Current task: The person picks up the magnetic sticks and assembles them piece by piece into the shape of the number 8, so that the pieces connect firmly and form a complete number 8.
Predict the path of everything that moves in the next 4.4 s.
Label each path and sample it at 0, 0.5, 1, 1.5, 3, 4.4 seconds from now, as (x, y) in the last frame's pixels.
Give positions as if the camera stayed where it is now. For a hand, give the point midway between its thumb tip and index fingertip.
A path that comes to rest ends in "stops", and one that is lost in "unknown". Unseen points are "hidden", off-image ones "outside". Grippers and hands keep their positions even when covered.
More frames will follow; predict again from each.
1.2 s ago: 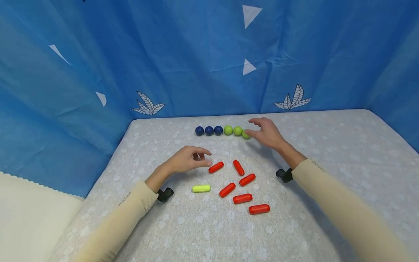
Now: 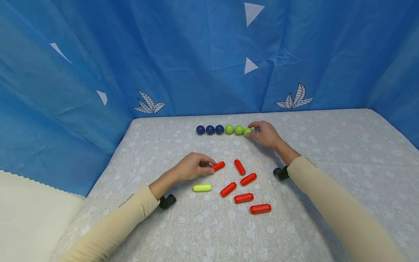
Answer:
green magnetic ball: (248, 132) (248, 132) (246, 136) (239, 153) stops
red magnetic stick: (218, 166) (218, 166) (218, 166) (218, 166) (227, 152) (227, 153)
left hand: (215, 170) (215, 170) (215, 170) (215, 170) (224, 152) (202, 128)
right hand: (249, 131) (249, 131) (246, 135) (239, 153) stops

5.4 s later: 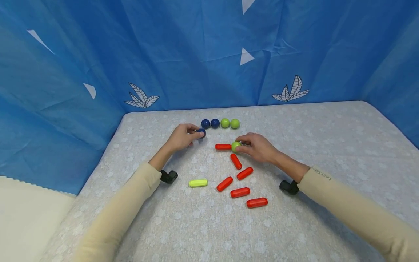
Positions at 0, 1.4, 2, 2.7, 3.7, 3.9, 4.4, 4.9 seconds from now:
dark blue magnetic ball: (202, 133) (210, 148) stops
red magnetic stick: (225, 184) (225, 184) (225, 184) (225, 184) (211, 163) (207, 161) stops
left hand: (201, 132) (210, 147) (209, 147) (228, 182) (211, 162) (207, 159) stops

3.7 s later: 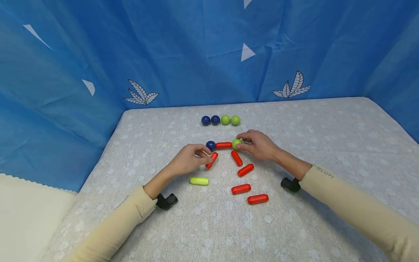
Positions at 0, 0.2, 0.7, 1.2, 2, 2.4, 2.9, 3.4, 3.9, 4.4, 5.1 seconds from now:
dark blue magnetic ball: (206, 120) (206, 120) (206, 120) (206, 120) (206, 120) (206, 120) (206, 121) (206, 122) (207, 137) (212, 165) (210, 170)
left hand: (212, 159) (207, 157) (207, 155) (209, 155) (201, 139) (201, 119) (207, 120) (205, 121) (207, 137) (213, 168) (212, 170)

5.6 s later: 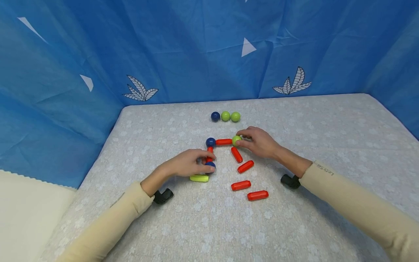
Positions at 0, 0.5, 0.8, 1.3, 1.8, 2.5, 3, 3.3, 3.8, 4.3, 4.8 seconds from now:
red magnetic stick: (237, 154) (237, 154) (237, 154) (237, 154) (237, 154) (236, 154) (227, 165) (223, 168) stops
right hand: (236, 141) (236, 141) (235, 142) (236, 141) (238, 149) (238, 158) (230, 169) (227, 172) (226, 170) (226, 171) (230, 144)

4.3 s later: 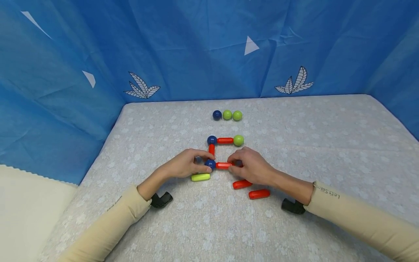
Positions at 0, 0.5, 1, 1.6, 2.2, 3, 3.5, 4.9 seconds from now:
green magnetic ball: (238, 116) (238, 116) (238, 116) (236, 116) (237, 121) (239, 166) stops
right hand: (228, 169) (232, 143) (236, 113) (235, 115) (236, 120) (238, 169) (238, 172) (244, 164)

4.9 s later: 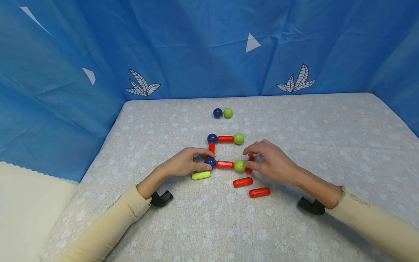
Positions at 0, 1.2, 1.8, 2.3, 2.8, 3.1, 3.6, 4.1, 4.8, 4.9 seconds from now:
red magnetic stick: (250, 164) (251, 165) (250, 160) (244, 153) (240, 152) stops
right hand: (244, 163) (249, 165) (248, 160) (242, 152) (239, 152) (238, 151) (238, 150) (237, 152) (236, 165) (236, 166)

